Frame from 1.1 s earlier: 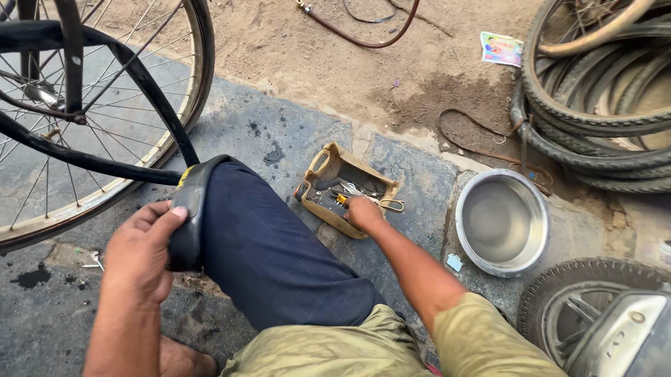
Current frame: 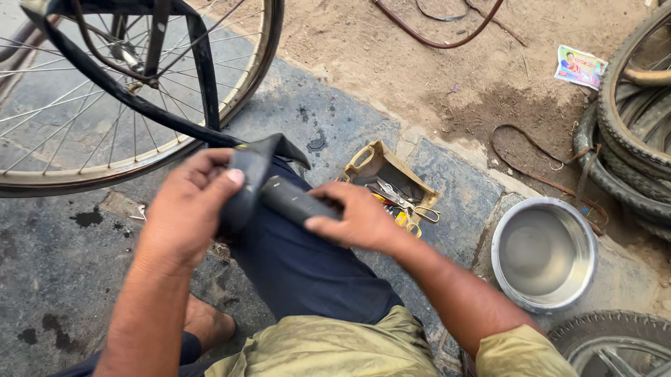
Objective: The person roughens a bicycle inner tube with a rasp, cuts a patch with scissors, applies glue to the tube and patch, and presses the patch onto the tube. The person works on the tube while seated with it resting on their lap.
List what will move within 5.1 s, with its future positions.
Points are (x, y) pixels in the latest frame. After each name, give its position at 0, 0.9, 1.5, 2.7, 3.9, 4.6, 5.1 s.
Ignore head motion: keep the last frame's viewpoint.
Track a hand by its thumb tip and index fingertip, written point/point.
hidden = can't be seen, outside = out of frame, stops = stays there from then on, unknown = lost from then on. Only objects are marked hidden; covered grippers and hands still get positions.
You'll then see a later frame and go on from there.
black bicycle inner tube: (250, 173) (284, 196) (284, 192) (280, 204) stops
grey rasp with wooden core: (296, 204) (269, 214) (268, 212) (288, 209) stops
brass-handled scissors: (406, 207) (406, 207) (431, 212) (326, 192) (296, 189) (302, 188) (305, 188)
left hand: (241, 177)/(246, 160) (259, 225)/(269, 200) (266, 218)/(267, 196) (275, 216)/(274, 171) (279, 214)/(240, 154) stops
right hand: (314, 226)/(313, 197) (324, 215)/(332, 195) (408, 197)/(411, 191) (345, 230)/(339, 202) (318, 215)/(327, 208) (319, 204)/(321, 186) (336, 215)/(332, 203)

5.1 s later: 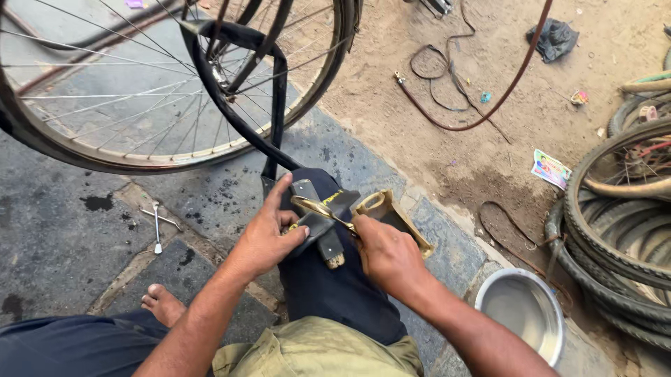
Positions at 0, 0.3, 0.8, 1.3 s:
brass-handled scissors: (331, 216) (338, 220) (339, 218) (354, 233)
right hand: (355, 244)/(354, 232) (359, 252)/(361, 240) (357, 246)/(363, 230) (362, 246)/(367, 238)

